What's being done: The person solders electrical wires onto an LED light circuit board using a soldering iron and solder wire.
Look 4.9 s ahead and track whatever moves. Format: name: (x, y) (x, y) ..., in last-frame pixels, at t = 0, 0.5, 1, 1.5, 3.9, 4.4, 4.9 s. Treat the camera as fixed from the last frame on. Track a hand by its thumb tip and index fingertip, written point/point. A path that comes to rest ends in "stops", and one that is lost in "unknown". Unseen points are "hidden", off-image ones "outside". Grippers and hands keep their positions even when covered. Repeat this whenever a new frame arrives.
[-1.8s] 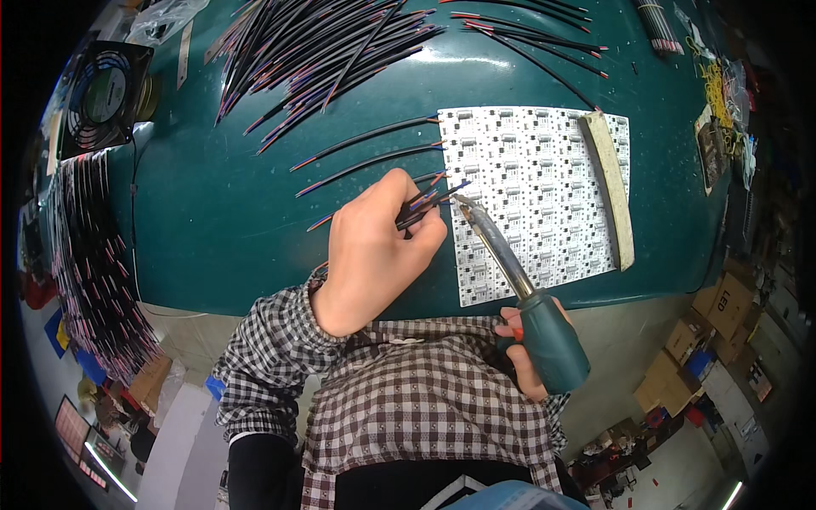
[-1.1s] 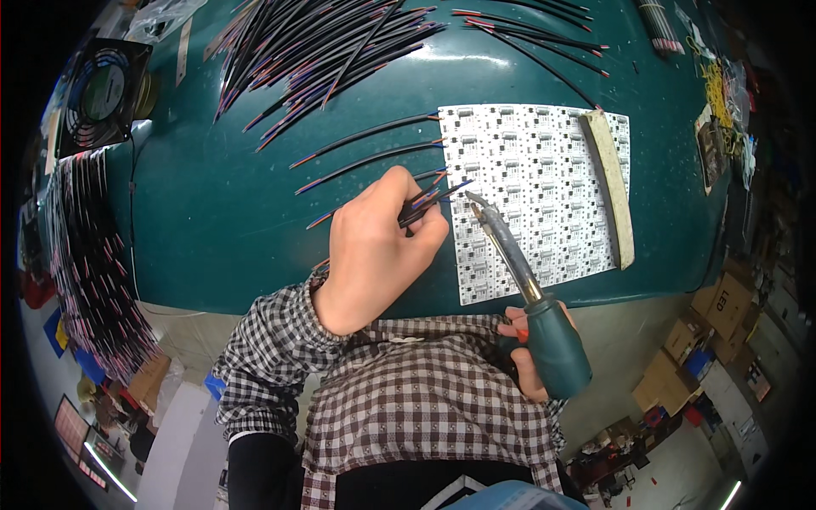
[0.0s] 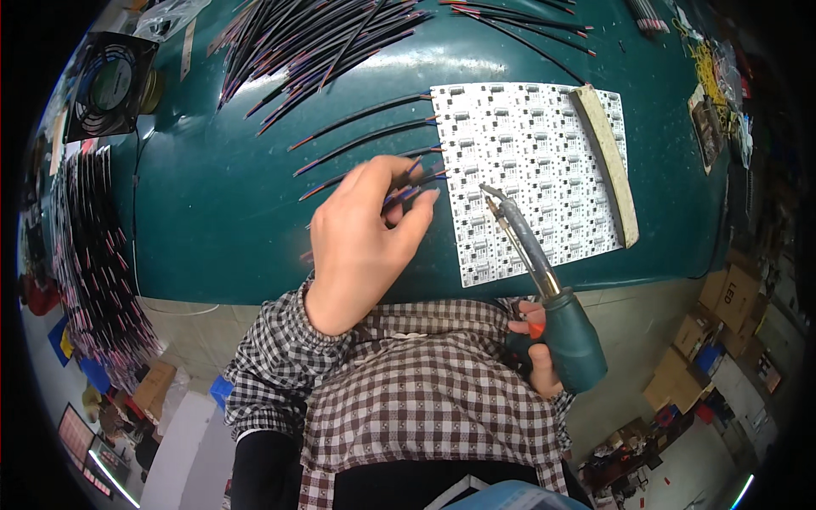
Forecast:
green soldering gun: (562, 310) (550, 293) (541, 288) (552, 293) (537, 315) (550, 315) (538, 311)
bunch of black wires with red and blue tips: (386, 204) (407, 191) (412, 189) (412, 187) (409, 218) stops
left hand: (425, 197)/(411, 187) (435, 183)/(420, 180) (441, 186)/(422, 182) (439, 186)/(422, 181) (433, 213)/(414, 218) stops
right hand: (513, 354)/(541, 294) (504, 334)/(538, 274) (497, 330)/(532, 272) (503, 336)/(538, 276) (490, 353)/(529, 301) (501, 359)/(533, 302) (489, 352)/(526, 295)

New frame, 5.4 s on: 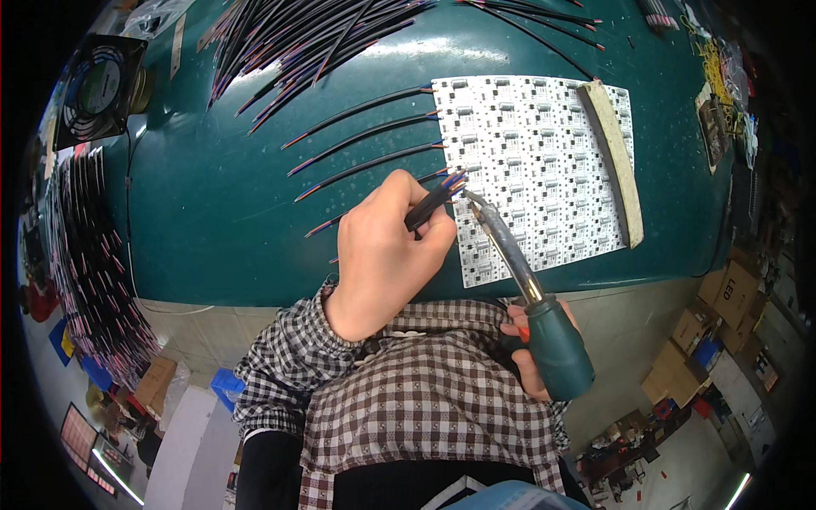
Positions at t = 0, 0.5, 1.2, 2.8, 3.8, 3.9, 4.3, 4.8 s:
green soldering gun: (544, 315) (542, 314) (573, 324) (552, 325) (538, 322) (535, 323) (555, 331) (572, 323)
bunch of black wires with red and blue tips: (412, 217) (413, 217) (391, 206) (410, 229) (409, 237) (409, 238) (407, 236) (412, 252)
left hand: (432, 211)/(415, 214) (433, 210)/(416, 213) (410, 216)/(415, 203) (436, 229)/(414, 229) (434, 234)/(418, 232) (434, 235)/(419, 233) (434, 233)/(416, 229) (442, 251)/(444, 234)
right hand: (490, 357)/(518, 309) (492, 354)/(513, 315) (533, 361)/(554, 302) (499, 360)/(534, 308) (490, 358)/(528, 309) (489, 356)/(526, 310) (505, 370)/(536, 312) (539, 360)/(567, 297)

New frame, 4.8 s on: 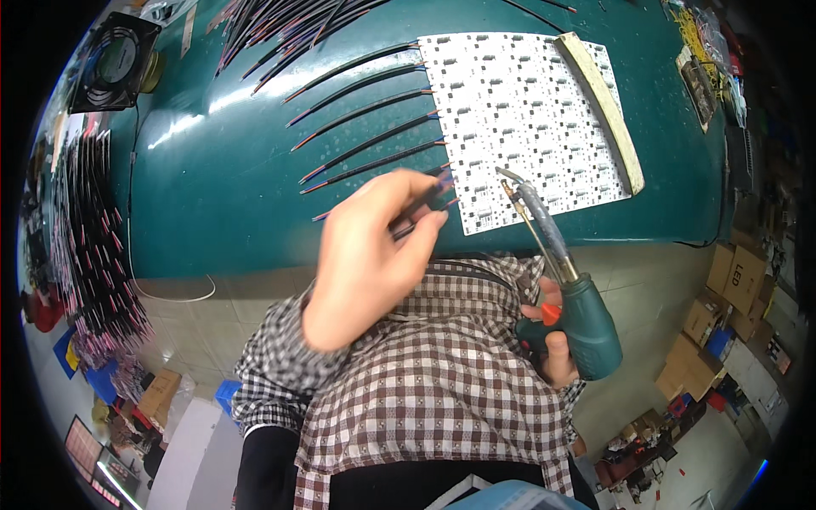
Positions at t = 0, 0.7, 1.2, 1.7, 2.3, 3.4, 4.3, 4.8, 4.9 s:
green soldering gun: (580, 298) (550, 297) (545, 296) (554, 297) (562, 297) (550, 302) (577, 298) (561, 295) (560, 294)
bunch of black wires with red and blue tips: (399, 219) (401, 199) (400, 194) (403, 199) (403, 196) (406, 199) (400, 231) (401, 202) (401, 201)
left hand: (431, 217)/(431, 199) (435, 201)/(416, 196) (434, 194)/(415, 191) (435, 195)/(417, 194) (437, 194)/(416, 193) (438, 196)/(419, 192) (437, 212)/(438, 194) (434, 197)/(426, 193) (435, 197)/(425, 194)
right hand: (547, 339)/(572, 273) (506, 337)/(539, 281) (497, 335)/(531, 283) (507, 339)/(536, 287) (512, 339)/(546, 281) (501, 339)/(532, 291) (541, 345)/(578, 275) (523, 338)/(552, 277) (523, 336)/(550, 280)

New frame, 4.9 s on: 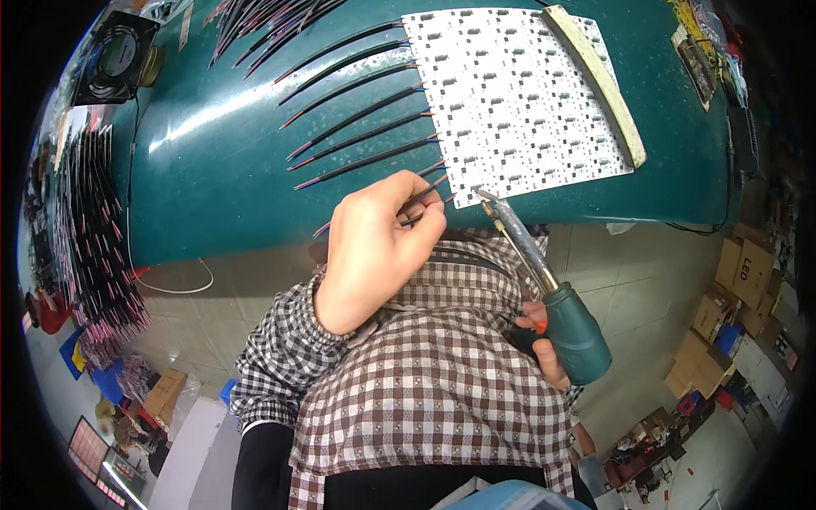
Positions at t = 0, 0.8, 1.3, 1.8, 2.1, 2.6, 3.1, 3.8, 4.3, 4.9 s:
green soldering gun: (562, 303) (552, 303) (560, 303) (557, 306) (555, 308) (571, 302) (649, 213) (700, 211) (694, 212) (631, 189)
black wire with red and white tips: hidden hidden hidden hidden hidden hidden hidden hidden outside (307, 100)
black wire with red and white tips: hidden hidden hidden hidden hidden hidden hidden hidden outside (306, 82)
left hand: (432, 209)/(423, 205) (433, 208)/(422, 205) (435, 208)/(422, 204) (437, 210)/(425, 207) (438, 210)/(426, 207) (434, 204)/(423, 202) outside outside outside (372, 69)/(361, 68)

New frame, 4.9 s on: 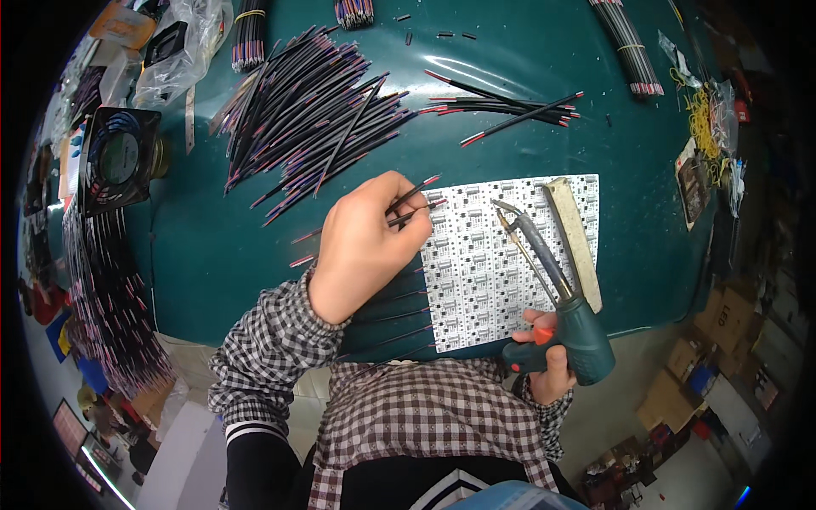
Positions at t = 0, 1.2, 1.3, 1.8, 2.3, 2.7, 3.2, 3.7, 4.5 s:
green soldering gun: (575, 316) (537, 314) (536, 314) (548, 316) (542, 311) (538, 312) (552, 311) (540, 306) (570, 312)
black wire with red and white tips: (370, 231) (382, 233) (383, 233) (385, 233) (387, 235) (388, 235) (389, 237) (391, 237) (389, 211)
black wire with red and white tips: (369, 214) (380, 217) (381, 216) (384, 217) (385, 219) (385, 218) (387, 220) (388, 220) (384, 226)
left hand: (420, 216)/(411, 208) (430, 217)/(417, 213) (430, 217)/(417, 213) (432, 217)/(419, 213) (434, 216)/(420, 216) (436, 215)/(422, 215) (439, 217)/(423, 220) (442, 217)/(424, 218) (421, 203)/(432, 193)
right hand: (554, 350)/(546, 312) (497, 350)/(525, 307) (496, 352)/(524, 308) (501, 354)/(534, 307) (499, 351)/(531, 303) (497, 351)/(526, 304) (506, 352)/(536, 303) (498, 345)/(528, 299) (541, 349)/(537, 313)

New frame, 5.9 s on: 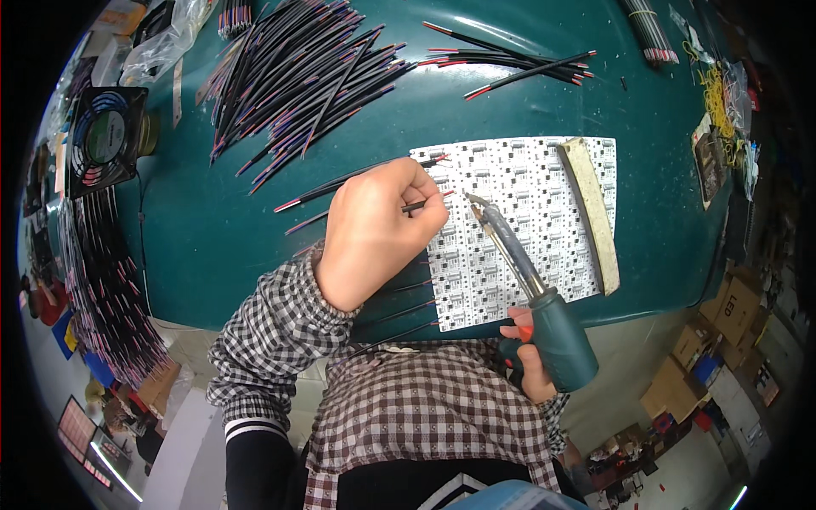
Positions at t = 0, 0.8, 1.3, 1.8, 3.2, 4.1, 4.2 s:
green soldering gun: (549, 310) (534, 310) (549, 311) (539, 308) (533, 306) (642, 300) (637, 299)
black wire with red and white tips: (376, 223) (376, 226) (378, 229) hidden (386, 239) hidden hidden
black wire with red and white tips: (532, 71) (532, 71) (532, 71) (532, 71) (532, 71) (541, 70) (538, 43)
right hand: (506, 351)/(538, 298) (490, 352)/(523, 300) (494, 353)/(528, 302) (493, 347)/(528, 296) (487, 348)/(513, 304) (629, 344)/(610, 297) (625, 341)/(602, 296)

